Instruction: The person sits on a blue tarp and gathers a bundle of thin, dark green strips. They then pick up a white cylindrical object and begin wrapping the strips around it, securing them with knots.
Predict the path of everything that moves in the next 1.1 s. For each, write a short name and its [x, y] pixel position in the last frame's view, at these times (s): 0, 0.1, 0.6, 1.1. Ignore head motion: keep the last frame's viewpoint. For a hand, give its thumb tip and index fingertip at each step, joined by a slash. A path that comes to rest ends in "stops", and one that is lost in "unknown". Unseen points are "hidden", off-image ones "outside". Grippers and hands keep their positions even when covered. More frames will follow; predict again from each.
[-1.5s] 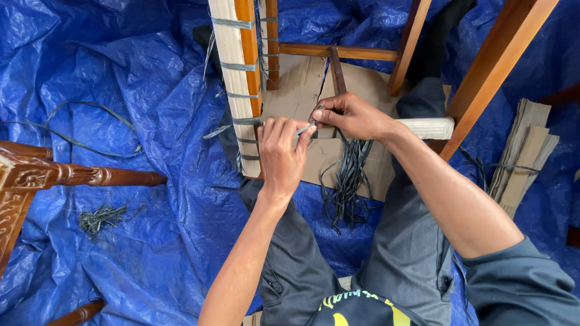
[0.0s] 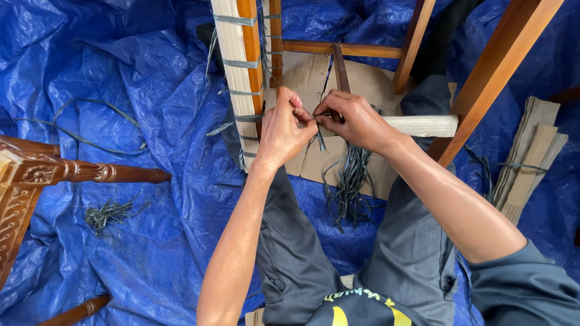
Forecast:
left hand: [313, 122]/[296, 103] [313, 121]/[298, 104] [312, 118]/[314, 113] [310, 120]/[306, 115]
right hand: [320, 122]/[319, 114] [321, 123]/[321, 115] [320, 120]/[328, 112] [324, 129]/[332, 122]

